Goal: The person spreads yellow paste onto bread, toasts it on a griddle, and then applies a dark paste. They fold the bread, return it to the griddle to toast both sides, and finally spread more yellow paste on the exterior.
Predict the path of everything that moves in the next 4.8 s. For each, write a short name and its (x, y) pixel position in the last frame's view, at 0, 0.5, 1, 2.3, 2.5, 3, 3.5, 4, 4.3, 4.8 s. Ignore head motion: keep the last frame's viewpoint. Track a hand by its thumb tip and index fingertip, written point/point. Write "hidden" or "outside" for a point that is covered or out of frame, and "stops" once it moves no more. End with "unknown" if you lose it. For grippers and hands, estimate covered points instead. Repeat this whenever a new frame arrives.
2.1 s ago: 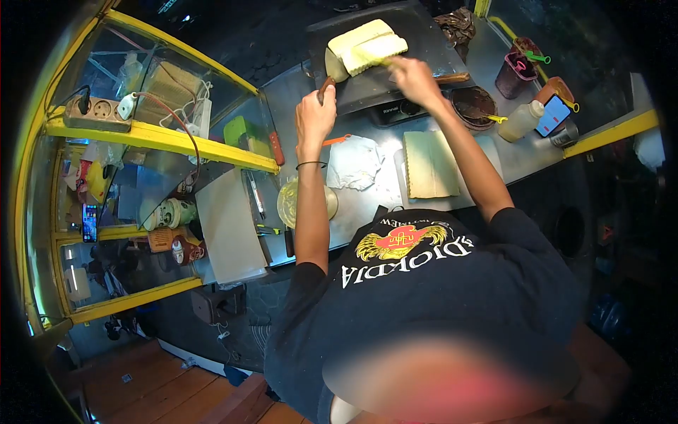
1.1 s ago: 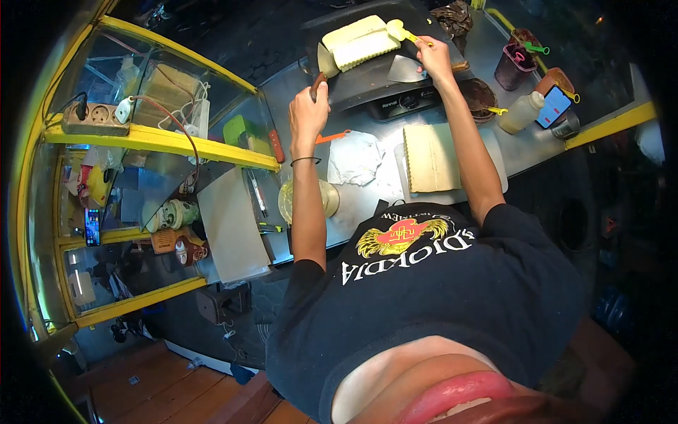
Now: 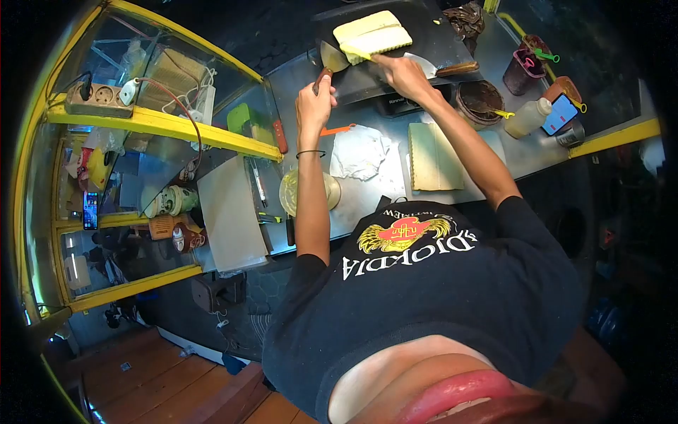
yellow plastic spatula: (363, 55) (385, 34) (369, 53) (397, 35) (388, 36) (399, 28) (390, 53) (352, 75) (304, 170) (312, 186)
metal scraper with reddish wooden handle: (328, 69) (323, 82) (330, 83) (342, 51) (330, 51) (347, 67) (354, 63) (349, 106) stops
left hand: (327, 75)/(332, 91) (321, 88)/(329, 104) (329, 91)/(338, 104) (345, 49)/(338, 59) (338, 52)/(332, 64) (350, 76)/(347, 89) (361, 69)/(353, 82) (341, 120)/(359, 119) (329, 215)/(318, 214) (327, 200)/(293, 205)
right hand: (387, 67)/(375, 54) (397, 47)/(392, 39) (394, 57)/(387, 48) (414, 46)/(406, 39) (411, 38)/(404, 32) (410, 32)/(403, 27) (410, 55)/(403, 51) (380, 71)/(374, 69) (313, 152)/(306, 150) (307, 181)/(308, 175)

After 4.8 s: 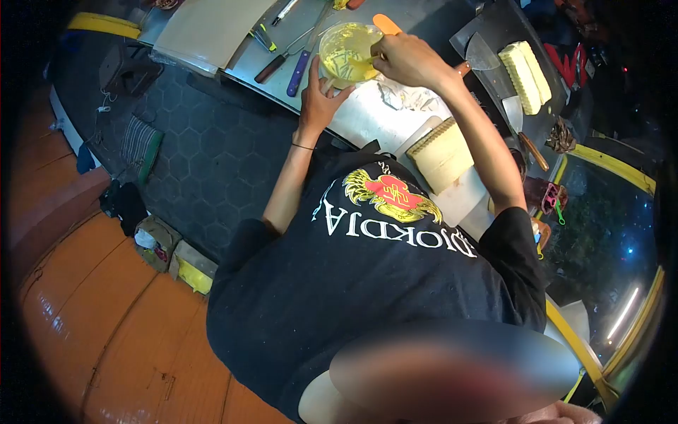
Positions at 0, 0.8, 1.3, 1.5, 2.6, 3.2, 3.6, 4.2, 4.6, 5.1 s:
yellow plastic spatula: (371, 66) (384, 92) (398, 89) (490, 71) (549, 111) (528, 92) (549, 110) (535, 86) (531, 84) (552, 115)
metal scraper with reddish wooden handle: (469, 65) (469, 65) (469, 65) (469, 65) (504, 57) (516, 68) (516, 67) (518, 67) (512, 64) (521, 66)
clear jug of yellow paste: (350, 54) (378, 79) (372, 68) (367, 59) stops
left hand: (353, 87)/(318, 54) (356, 103)/(350, 64) (356, 93)/(343, 59) (347, 87)/(329, 51) (504, 65)/(482, 65) (514, 76)/(488, 76) (512, 74)/(486, 75) (512, 71)/(488, 75) (501, 63)/(481, 73) (510, 72)/(487, 69)
right hand: (378, 59)/(378, 54) (397, 99)/(392, 93) (418, 93)/(408, 93) (507, 99)/(497, 94) (552, 124)/(548, 116) (541, 113)/(536, 105) (550, 120)/(546, 115) (539, 97)/(536, 91) (535, 97)/(533, 92) (554, 125)/(551, 120)

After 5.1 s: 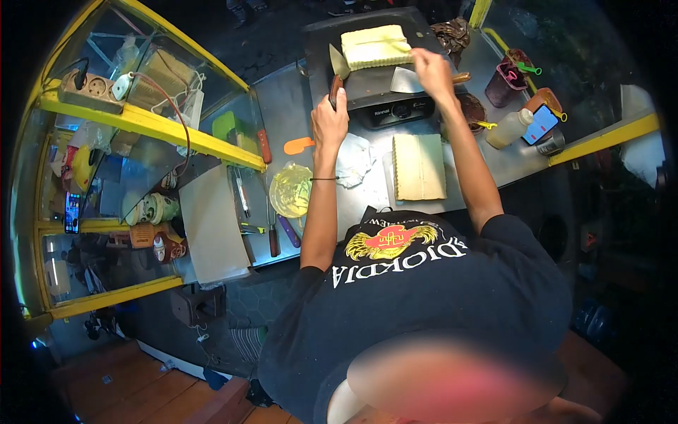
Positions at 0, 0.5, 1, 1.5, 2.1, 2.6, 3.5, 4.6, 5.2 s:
yellow plastic spatula: (405, 49) (323, 122) (309, 188) (339, 180) (360, 190) (361, 189) (350, 196) (424, 141) (417, 183)
metal scraper with reddish wooden handle: (338, 76) (327, 109) stops
clear jug of yellow paste: (293, 191) (293, 191) (292, 188) (328, 188) (342, 193) (344, 194) (336, 192) (316, 194) (316, 194)
left hand: (343, 89)/(341, 104) (346, 174)/(354, 176) (314, 204)/(284, 200) (339, 210)/(314, 198) (344, 213)/(319, 198) (349, 210)/(320, 196) (340, 213)/(306, 200) (394, 196)/(387, 187) (388, 198)/(381, 189)
right hand: (414, 53)/(411, 51) (344, 105)/(340, 107) (303, 181)/(306, 174) (346, 175)/(345, 174) (371, 186)/(367, 182) (368, 180)/(364, 177) (357, 189)/(352, 187) (436, 150)/(429, 148) (433, 176)/(427, 173)

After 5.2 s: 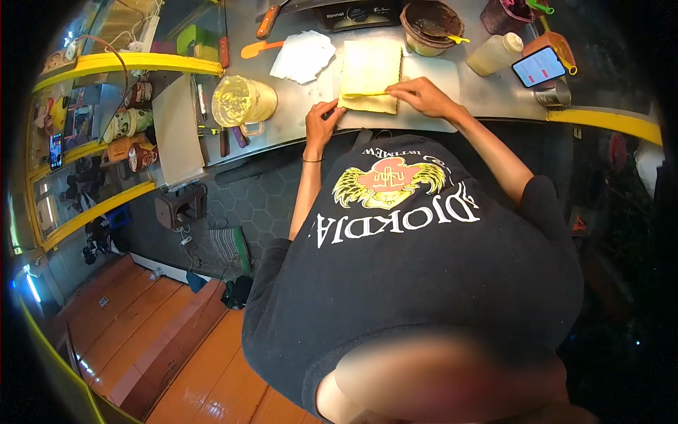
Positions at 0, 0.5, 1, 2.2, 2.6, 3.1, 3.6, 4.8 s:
yellow plastic spatula: (373, 94) (376, 72) (367, 101) (393, 67) (393, 70) (392, 58) (384, 106) (325, 96)
left hand: (343, 108)/(337, 98) (340, 109)/(336, 99) (338, 109)/(334, 99) (356, 111)/(328, 84) (354, 111)/(330, 85) (354, 110)/(331, 86) (353, 109)/(329, 86) (330, 108)/(304, 91)
right hand: (393, 89)/(388, 85) (395, 78)/(389, 75) (388, 96)/(382, 91) (415, 75)/(410, 72) (416, 73)/(412, 72) (414, 66)/(410, 64) (411, 107)/(405, 100) (360, 93)/(355, 90)

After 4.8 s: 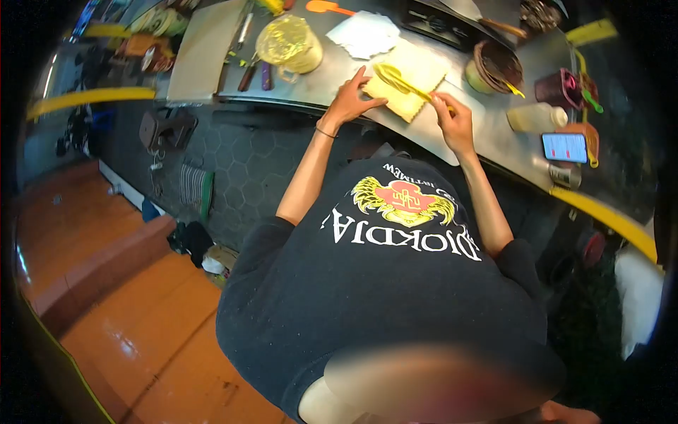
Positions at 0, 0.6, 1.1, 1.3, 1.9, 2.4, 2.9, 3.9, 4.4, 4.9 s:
yellow plastic spatula: (409, 86) (276, 60) stops
metal scraper with reddish wooden handle: outside outside outside outside outside outside outside outside (501, 6) (462, 21)
metal scraper with dark wooden handle: (480, 20) (480, 20) (480, 20) (480, 20) (541, 56) outside (550, 21) (574, 49) (553, 50) (543, 78)
split bread loaf: hidden outside outside outside outside outside outside (514, 2) (530, 6) (533, 19)
split bread loaf: (406, 79) (419, 85) (449, 106) (459, 118) stops
left hand: (384, 98)/(365, 69) (390, 65)/(392, 69) (422, 59)/(431, 57) (361, 7)/(392, 15) outside outside outside/(393, 6) outside/(423, 1) (500, 25)/(482, 21) (459, 39)/(465, 57)
right hand: (429, 101)/(424, 95) (447, 83)/(445, 76) (469, 107)/(488, 97) (542, 87)/(556, 83) (573, 71)/(572, 70) (566, 1)/outside (566, 37)/(569, 32) (593, 70)/(593, 67) (559, 63)/(566, 56) (559, 96)/(561, 91)

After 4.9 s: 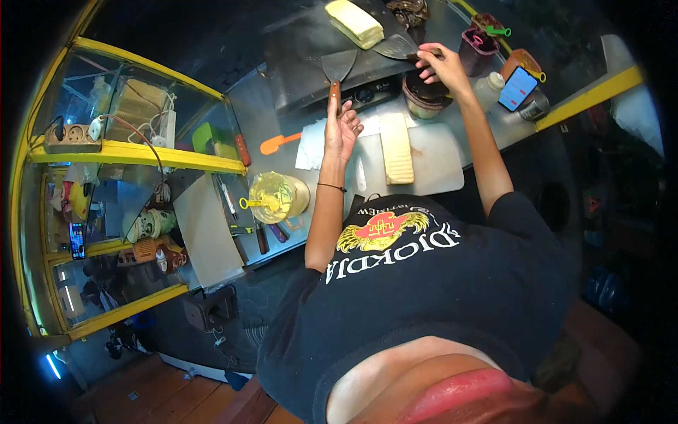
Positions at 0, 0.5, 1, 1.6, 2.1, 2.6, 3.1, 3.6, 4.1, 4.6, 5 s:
metal scraper with reddish wooden handle: (336, 82) (335, 82) (335, 82) (335, 82) (335, 82) (335, 82) (335, 82) (335, 82) (335, 82) (337, 81) (273, 90)
metal scraper with dark wooden handle: (411, 54) (405, 58) (405, 58) (405, 58) (405, 58) (405, 58) (405, 58) (405, 58) (405, 58) (404, 60) (421, 40)
split bread loaf: (396, 148) (396, 147) (383, 158) (246, 66) (314, 44) (315, 42) (314, 47) stops
white cloth: (314, 145) (314, 145) (314, 145) (314, 145) (314, 145) (314, 145) (331, 137) (318, 150) stops
left hand: (334, 97)/(352, 103) (400, 152)/(371, 123) (341, 164)/(364, 145) (210, 67)/(236, 49) (317, 26)/(307, 31) (330, 36)/(307, 26) (326, 128)/(334, 129) (329, 153)/(325, 155) (324, 155)/(321, 157) (326, 91)/(340, 103) (265, 104)/(280, 109)
right hand: (421, 51)/(421, 46) (417, 154)/(414, 150) (414, 135)/(400, 143) (413, 122)/(398, 121) (432, 124)/(419, 118) (420, 58)/(422, 50) (438, 151)/(429, 152) (445, 166)/(437, 166) (471, 149)/(467, 147) (416, 56)/(419, 51) (424, 36)/(419, 35)

